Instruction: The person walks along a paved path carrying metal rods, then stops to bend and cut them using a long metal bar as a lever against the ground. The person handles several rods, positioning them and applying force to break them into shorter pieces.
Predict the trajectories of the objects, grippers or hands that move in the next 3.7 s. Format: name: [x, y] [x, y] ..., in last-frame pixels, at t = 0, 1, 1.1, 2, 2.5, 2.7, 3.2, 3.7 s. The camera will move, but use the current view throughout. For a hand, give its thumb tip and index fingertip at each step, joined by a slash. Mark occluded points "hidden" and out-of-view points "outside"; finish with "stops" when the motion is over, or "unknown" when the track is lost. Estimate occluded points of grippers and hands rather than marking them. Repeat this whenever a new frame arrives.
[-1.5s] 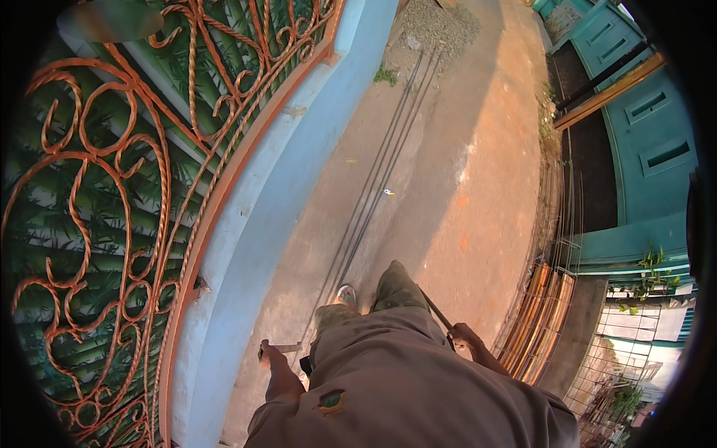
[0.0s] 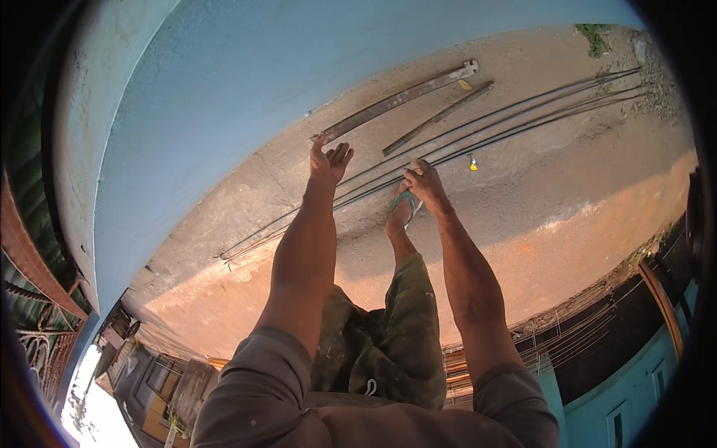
left hand: [321, 137]/[332, 150] [230, 248]/[229, 249] [253, 256]/[251, 258] [646, 116]/[645, 121] unknown
right hand: [407, 173]/[413, 164] [436, 354]/[431, 352] [455, 351]/[453, 348] [576, 321]/[573, 319] [648, 244]/[642, 243] [675, 246]/[672, 246] unknown

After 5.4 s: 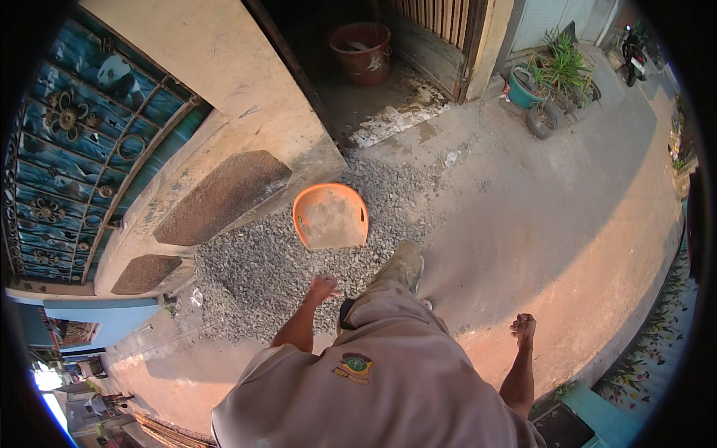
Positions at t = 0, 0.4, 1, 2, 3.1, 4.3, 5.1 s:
left hand: [334, 283]/[335, 286] [375, 235]/[374, 234] [398, 157]/[396, 161] [355, 115]/[357, 117] [309, 89]/[312, 90] [270, 100]/[275, 103] [269, 73]/[273, 78]
right hand: [521, 315]/[519, 317] [508, 222]/[507, 224] [475, 101]/[475, 105] [450, 57]/[452, 58] [351, 32]/[351, 35] [352, 34]/[354, 36] outside

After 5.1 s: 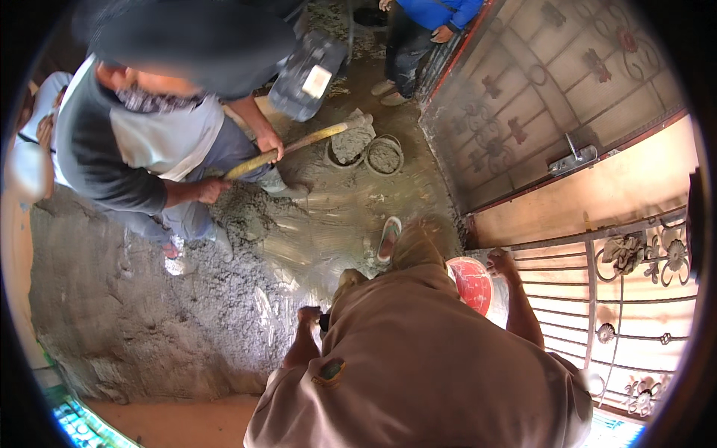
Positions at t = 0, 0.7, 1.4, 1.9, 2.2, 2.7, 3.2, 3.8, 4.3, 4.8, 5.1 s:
left hand: [316, 302]/[318, 307] [354, 192]/[352, 196] [349, 126]/[348, 127] [360, 28]/[357, 31] [337, 44]/[336, 45] [310, 30]/[308, 36] [298, 6]/[294, 9] [300, 11]/[300, 14] outside outside outside
right hand: [487, 255]/[488, 257] [468, 178]/[468, 179] [447, 119]/[445, 120] [384, 45]/[385, 48] [375, 26]/[376, 28] [381, 15]/[382, 18] outside outside [360, 1]/[362, 4] outside outside

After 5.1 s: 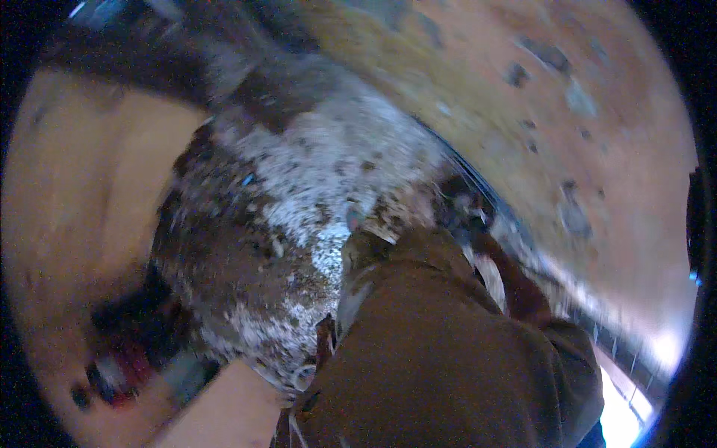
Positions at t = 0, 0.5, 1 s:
left hand: [333, 313]/[336, 313] [256, 232]/[260, 233] [361, 189]/[361, 183]
right hand: [479, 236]/[477, 239] [426, 260]/[427, 259] [480, 243]/[477, 241]

